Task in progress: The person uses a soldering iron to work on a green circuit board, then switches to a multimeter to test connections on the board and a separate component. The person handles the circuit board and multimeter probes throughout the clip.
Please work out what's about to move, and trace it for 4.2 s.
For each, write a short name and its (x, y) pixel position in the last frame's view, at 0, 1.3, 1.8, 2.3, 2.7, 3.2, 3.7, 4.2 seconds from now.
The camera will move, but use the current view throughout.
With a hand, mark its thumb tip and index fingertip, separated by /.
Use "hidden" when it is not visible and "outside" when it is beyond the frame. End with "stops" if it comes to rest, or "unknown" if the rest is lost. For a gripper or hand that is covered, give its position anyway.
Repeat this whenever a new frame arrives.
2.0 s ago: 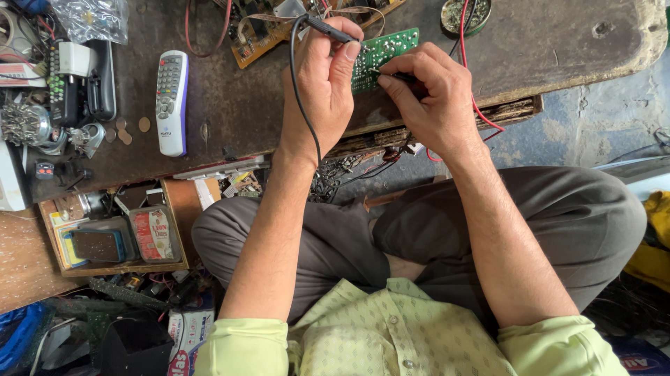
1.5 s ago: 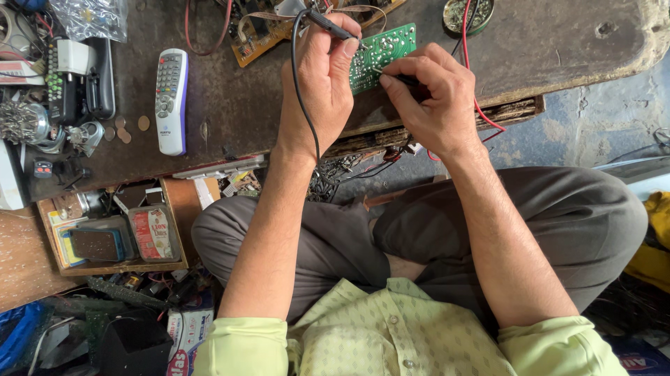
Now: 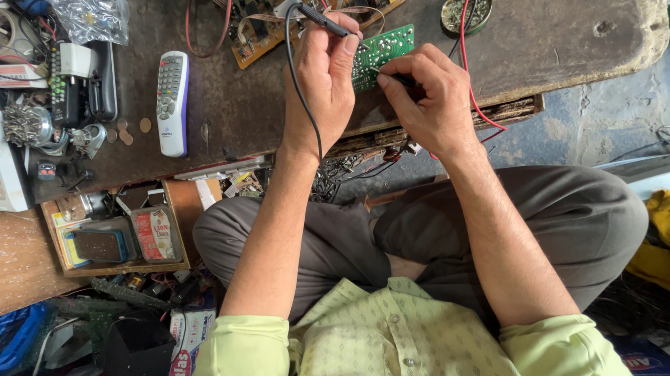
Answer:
green circuit board: (379, 56) (377, 57) (375, 57) (375, 59) (373, 67) (386, 102) (369, 93) (378, 64)
multimeter probe with black lead: (325, 22) (330, 24) (322, 22) (317, 26) (321, 44) (348, 141) (301, 152) (358, 82)
multimeter probe with red lead: (406, 80) (407, 83) (406, 88) (450, 75) (459, 86) (442, 99) (442, 95) (454, 71)
left hand: (352, 38)/(349, 27) (348, 38)/(348, 30) (344, 39)/(344, 28) (342, 39)/(340, 30) (342, 53)/(341, 43) (360, 137)/(355, 134) (320, 121)/(323, 122) (386, 83)/(358, 24)
right hand: (384, 80)/(388, 70) (385, 79)/(389, 70) (382, 84)/(385, 72) (431, 68)/(439, 60) (443, 82)/(443, 75) (414, 105)/(422, 76) (412, 81)/(420, 79) (438, 81)/(448, 51)

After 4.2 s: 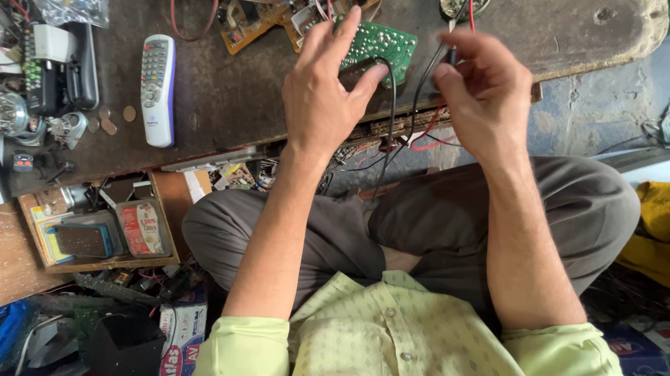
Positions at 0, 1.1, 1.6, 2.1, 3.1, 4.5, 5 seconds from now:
multimeter probe with black lead: (354, 69) (353, 80) (356, 83) (356, 83) (356, 86) (345, 83) (349, 86)
multimeter probe with red lead: (453, 59) (436, 71) (436, 71) (436, 71) (411, 82) (409, 100) (403, 92)
left hand: (382, 70)/(354, 7) (374, 78)/(351, 19) (376, 82)/(356, 23) (375, 83)/(358, 25) (372, 82)/(360, 26) (357, 73)/(355, 28) (363, 74)/(358, 30)
right hand: (437, 69)/(447, 37) (419, 58)/(426, 49) (417, 56)/(423, 49) (412, 58)/(420, 49) (386, 70)/(393, 57) (397, 76)/(404, 66) (389, 74)/(396, 61)

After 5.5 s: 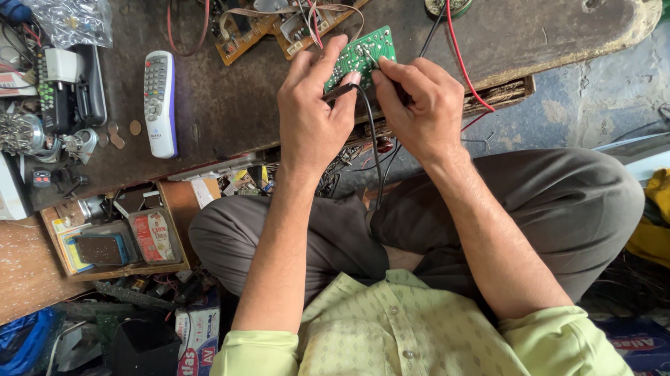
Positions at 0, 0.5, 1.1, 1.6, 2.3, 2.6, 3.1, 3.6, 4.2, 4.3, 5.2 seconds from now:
multimeter probe with black lead: (337, 93) (334, 96) (333, 95) (329, 90) (314, 77) (295, 81) (307, 76) (310, 76) (307, 75) (306, 75) (303, 81)
multimeter probe with red lead: (399, 90) (416, 76) (416, 84) (393, 115) (402, 100) (410, 90) (421, 85) (416, 84) (427, 82) (426, 80) (423, 74)
left hand: (352, 78)/(341, 37) (353, 79)/(342, 39) (351, 80)/(340, 39) (336, 67)/(340, 40) (335, 58)/(337, 44) (337, 58)/(337, 40) (340, 53)/(346, 42) (343, 54)/(348, 42) (341, 54)/(347, 44) (340, 54)/(347, 44) (333, 57)/(347, 46)
right hand: (379, 76)/(385, 66) (396, 58)/(401, 50) (392, 68)/(397, 59) (375, 101)/(378, 88) (384, 83)/(387, 71) (388, 77)/(393, 65) (399, 69)/(401, 62) (395, 71)/(397, 65) (405, 65)/(408, 59) (404, 67)/(407, 60) (404, 52)/(407, 42)

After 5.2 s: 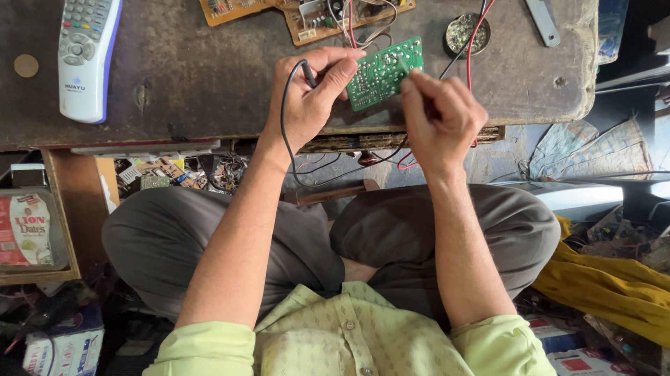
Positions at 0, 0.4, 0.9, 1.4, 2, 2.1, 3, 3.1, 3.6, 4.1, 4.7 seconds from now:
green circuit board: (384, 73) (386, 74) (386, 71) (386, 69) (388, 64) (388, 65) (383, 68) (385, 64) (384, 60) (365, 62) (370, 68)
multimeter probe with black lead: (309, 75) (311, 79) (311, 75) (315, 71) (318, 70) (317, 70) (330, 96) (336, 87) (370, 61) (332, 60) (346, 67)
multimeter probe with red lead: (427, 102) (437, 93) (417, 109) (417, 110) (389, 135) (396, 134) (415, 81) (415, 83) (426, 86) (403, 124) (393, 134)
left hand: (354, 61)/(363, 54) (355, 64)/(364, 56) (351, 60)/(364, 53) (350, 56)/(363, 52) (353, 57)/(363, 52) (353, 56)/(363, 52) (352, 79)/(361, 33) (364, 71)/(372, 46) (384, 58)/(362, 58) (348, 43)/(334, 1) (355, 49)/(352, 25)
right hand: (414, 77)/(421, 70) (421, 68)/(427, 62) (398, 86)/(406, 79) (389, 88)/(394, 79) (374, 112)/(381, 103) (375, 115)/(381, 106) (403, 76)/(410, 59) (400, 75)/(409, 59) (416, 85)/(428, 76) (389, 114)/(402, 106) (382, 122)/(397, 128)

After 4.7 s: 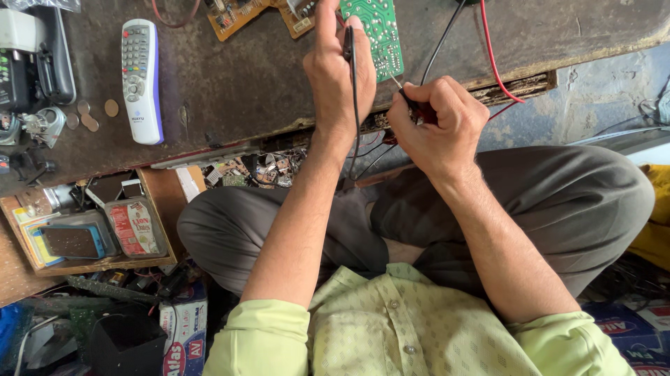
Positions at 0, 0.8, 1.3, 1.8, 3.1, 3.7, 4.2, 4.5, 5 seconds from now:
multimeter probe with black lead: (348, 44) (354, 44) (358, 41) (357, 40) (341, 44) (338, 38) (332, 37) (332, 38) (337, 40)
left hand: (353, 22)/outside (358, 22)/outside (362, 24)/outside (362, 22)/outside (357, 22)/(351, 4) (354, 19)/(347, 7) (348, 20)/(340, 5) (348, 19)/(340, 10) (351, 21)/(344, 12)
right hand: (397, 94)/(414, 97) (397, 87)/(411, 94) (396, 87)/(410, 90) (397, 84)/(408, 84) (393, 89)/(405, 90) (388, 87)/(399, 90) (389, 84)/(399, 85) stops

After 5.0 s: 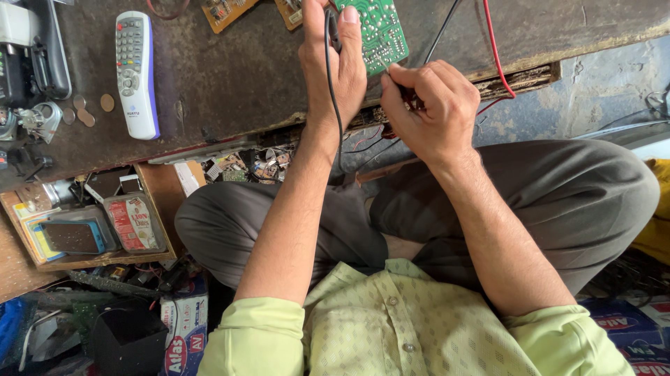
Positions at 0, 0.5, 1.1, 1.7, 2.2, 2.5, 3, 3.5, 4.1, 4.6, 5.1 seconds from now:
green circuit board: (377, 29) (378, 31) (378, 30) (376, 30) (375, 28) (376, 28) (377, 31) (373, 29) (364, 55) (364, 55) (373, 48)
multimeter probe with black lead: (334, 31) (337, 34) (338, 34) (334, 30) (328, 25) (328, 26) (329, 29) (327, 59) (276, 143) (316, 129) (285, 120)
multimeter probe with red lead: (407, 95) (402, 95) (401, 99) (417, 96) (407, 104) (415, 97) (453, 84) (482, 55) (489, 57) (466, 19) (423, 14)
left hand: (349, 12)/(342, 2) (351, 12)/(344, 0) (352, 12)/outside (348, 11)/outside (345, 10)/outside (345, 9)/outside (350, 11)/(350, 3) (351, 28)/(340, 14) (265, 102)/(287, 75) (334, 104)/(316, 94) (312, 104)/(311, 87)
right hand: (386, 78)/(396, 74) (381, 80)/(391, 77) (383, 86)/(390, 82) (398, 82)/(406, 80) (388, 88)/(397, 87) (400, 83)/(410, 79) (433, 64)/(437, 64) (467, 41)/(484, 38) (472, 47)/(477, 49) (473, 26)/(457, 4) (407, 28)/outside

